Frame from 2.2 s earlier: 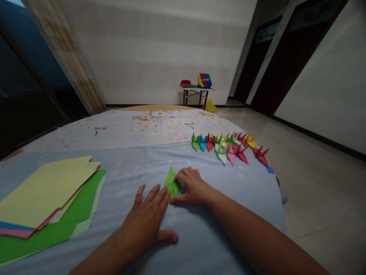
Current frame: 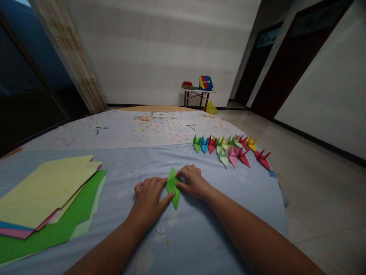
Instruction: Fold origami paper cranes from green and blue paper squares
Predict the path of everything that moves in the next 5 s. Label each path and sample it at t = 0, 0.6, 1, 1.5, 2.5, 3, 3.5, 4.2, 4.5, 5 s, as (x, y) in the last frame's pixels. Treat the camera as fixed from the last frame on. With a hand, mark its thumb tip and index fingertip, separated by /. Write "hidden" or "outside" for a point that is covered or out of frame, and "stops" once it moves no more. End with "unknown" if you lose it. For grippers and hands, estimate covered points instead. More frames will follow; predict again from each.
left hand: (171, 194)/(169, 182) (168, 187)/(169, 187) (168, 188)/(169, 186) (167, 191)/(170, 191) (166, 199)/(174, 191) (161, 194)/(169, 187) (168, 187)/(170, 181) (171, 187)/(171, 181) (169, 187)/(173, 176) (166, 178)/(166, 176)
right hand: (178, 185)/(177, 178) (176, 186)/(175, 183) (178, 187)/(176, 183) (180, 186)/(176, 187) (183, 192)/(174, 189) (185, 189)/(176, 187) (179, 182)/(177, 182) (176, 182)/(175, 182) (176, 180)/(177, 180) (179, 183)/(175, 176)

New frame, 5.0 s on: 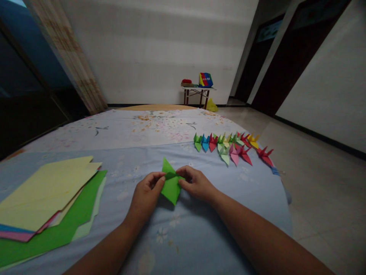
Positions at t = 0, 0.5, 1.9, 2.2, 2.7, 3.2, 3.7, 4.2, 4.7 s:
partly folded green paper crane: (170, 183) (167, 182) (171, 180) (174, 182) (175, 185) (173, 191) (167, 191) (168, 196) (169, 199)
left hand: (167, 178)/(167, 176) (162, 176)/(160, 175) (169, 179)/(167, 173) (175, 186)/(171, 175) (176, 183)/(175, 179) (175, 182)/(173, 183) (170, 176)/(170, 178) (173, 179)/(173, 183) (170, 177)/(170, 177)
right hand: (180, 182)/(176, 176) (179, 190)/(172, 182) (178, 185)/(181, 183) (182, 170)/(184, 173) (181, 173)/(184, 175) (177, 183)/(181, 184) (176, 189)/(178, 189) (178, 191)/(178, 192) (177, 190)/(175, 190)

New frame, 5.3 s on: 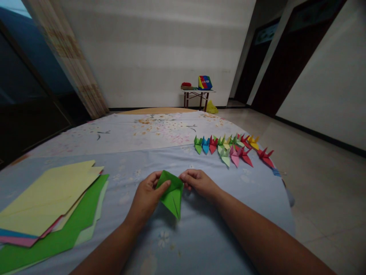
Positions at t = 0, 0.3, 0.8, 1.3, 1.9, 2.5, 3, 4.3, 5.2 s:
partly folded green paper crane: (172, 193) (171, 193) (173, 193) (173, 195) (171, 196) (169, 197) (168, 196) (179, 184) (177, 193)
left hand: (173, 181)/(169, 176) (171, 180)/(167, 173) (170, 175)/(169, 173) (172, 178)/(169, 173) (169, 175)/(169, 176) (165, 172)/(169, 174) (171, 178)/(167, 177) (172, 179)/(176, 180) (173, 191)/(169, 190)
right hand: (181, 176)/(180, 183) (178, 183)/(175, 183) (176, 184)/(179, 184) (176, 186)/(179, 186) (175, 189)/(178, 189) (174, 190)/(180, 189) (174, 197)/(176, 190) (180, 176)/(184, 177) (180, 186)/(179, 181)

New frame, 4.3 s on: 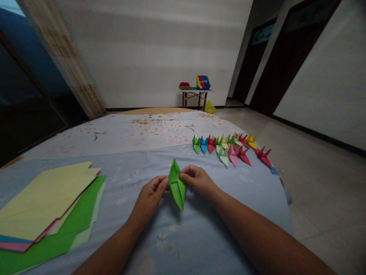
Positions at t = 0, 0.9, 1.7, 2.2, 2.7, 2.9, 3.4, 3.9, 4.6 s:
partly folded green paper crane: (177, 184) (176, 193) stops
left hand: (170, 180)/(174, 181) (171, 191)/(167, 190) (176, 207)/(182, 196) (175, 208)/(182, 197) (175, 209)/(182, 196) (175, 209)/(182, 196) (176, 209)/(181, 197) (178, 209)/(182, 198) (175, 208)/(182, 197)
right hand: (179, 176)/(183, 177) (179, 186)/(178, 181) (181, 184)/(175, 185) (172, 176)/(175, 179) (178, 175)/(172, 173) (178, 186)/(170, 185) (178, 174)/(176, 176) (175, 176)/(176, 177) (171, 177)/(174, 168)

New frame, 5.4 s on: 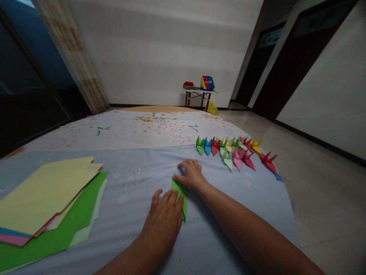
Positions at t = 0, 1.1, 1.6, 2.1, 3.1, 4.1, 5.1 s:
left hand: (178, 209)/(184, 199) (177, 206)/(185, 199) (173, 202)/(180, 190) (176, 201)/(180, 188) (182, 217)/(186, 200) (196, 245)/(191, 211) (175, 202)/(175, 195)
right hand: (173, 179)/(178, 168) (180, 183)/(183, 172) (183, 205)/(186, 178) (177, 203)/(178, 171) (184, 192)/(177, 180) (183, 184)/(181, 167) (195, 188)/(180, 183)

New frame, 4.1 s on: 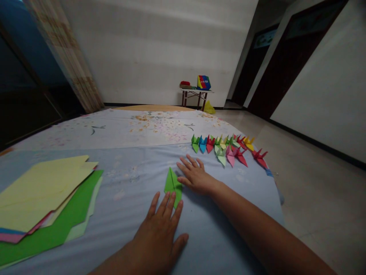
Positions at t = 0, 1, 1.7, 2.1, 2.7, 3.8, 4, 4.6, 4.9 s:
partly folded green paper crane: (173, 187) (174, 190) (172, 190) (170, 187) (163, 184) (171, 192) (173, 188) (169, 191) (171, 184)
left hand: (189, 237)/(185, 206) (169, 198)/(170, 191) (173, 199)/(170, 179) (170, 192)/(165, 171) (172, 184)/(170, 175) (175, 188)/(175, 178) (174, 195)/(178, 181) (169, 201)/(172, 186) (167, 195)/(173, 186)
right hand: (177, 181)/(176, 165) (189, 185)/(175, 179) (182, 190)/(175, 179) (181, 185)/(177, 166) (184, 180)/(177, 165) (180, 184)/(180, 180) (184, 189)/(182, 186) (178, 189)/(174, 184) (182, 185)/(181, 182)

